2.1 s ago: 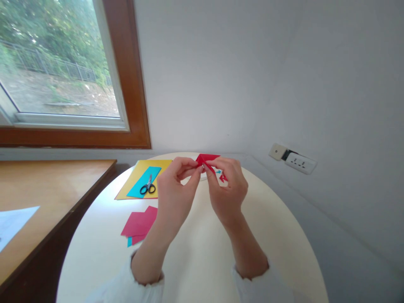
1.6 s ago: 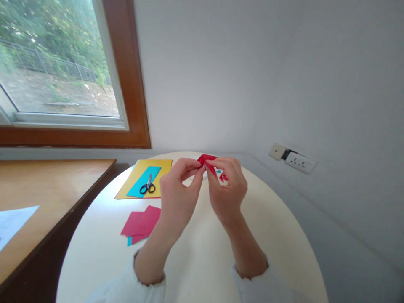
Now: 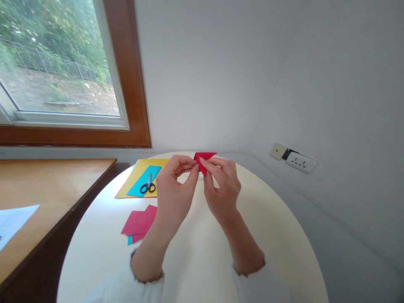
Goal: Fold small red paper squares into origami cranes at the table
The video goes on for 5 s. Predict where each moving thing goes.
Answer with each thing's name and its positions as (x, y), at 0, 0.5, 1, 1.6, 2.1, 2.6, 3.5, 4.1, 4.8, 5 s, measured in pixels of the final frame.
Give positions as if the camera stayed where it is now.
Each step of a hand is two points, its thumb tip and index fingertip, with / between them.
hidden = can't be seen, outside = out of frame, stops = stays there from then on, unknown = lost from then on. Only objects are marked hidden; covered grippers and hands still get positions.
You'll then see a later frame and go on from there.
right hand: (209, 167)/(196, 161) (208, 167)/(195, 158) (208, 169)/(192, 160) (206, 162)/(203, 163) (206, 162)/(204, 164) (213, 159)/(210, 160) (203, 163)/(201, 166) (203, 163)/(201, 163) (205, 164)/(204, 158) (204, 165)/(202, 157)

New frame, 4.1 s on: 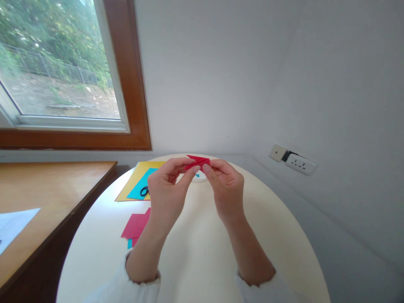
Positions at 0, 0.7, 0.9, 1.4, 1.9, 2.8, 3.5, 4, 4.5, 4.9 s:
left hand: (199, 166)/(195, 162) (200, 168)/(196, 161) (198, 168)/(198, 164) (196, 168)/(200, 164) (197, 170)/(201, 166) (194, 166)/(199, 166) (196, 168)/(198, 166) (195, 165)/(191, 159) stops
right hand: (203, 165)/(201, 165) (205, 167)/(203, 161) (204, 167)/(202, 159) (202, 167)/(198, 167) (202, 168)/(199, 171) (205, 166)/(202, 169) (205, 166)/(201, 170) (209, 165)/(201, 165) (194, 176)/(194, 149) (198, 171)/(194, 155)

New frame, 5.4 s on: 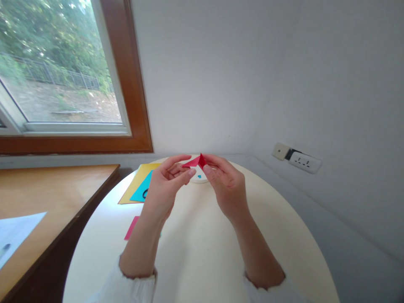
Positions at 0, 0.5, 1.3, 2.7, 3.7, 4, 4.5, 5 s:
red origami paper crane: (199, 162) (202, 163) (203, 169) (213, 177) (216, 179) stops
left hand: (197, 170)/(190, 158) (190, 164)/(191, 167) (191, 168)/(194, 167) (199, 177)/(199, 178) (201, 181)/(198, 185) (202, 182)/(198, 186) (199, 182)/(192, 178) (203, 181)/(201, 196)
right hand: (204, 166)/(199, 156) (209, 163)/(201, 160) (199, 173)/(202, 154) (204, 178)/(205, 181) (208, 179)/(209, 182) (209, 179)/(210, 183) stops

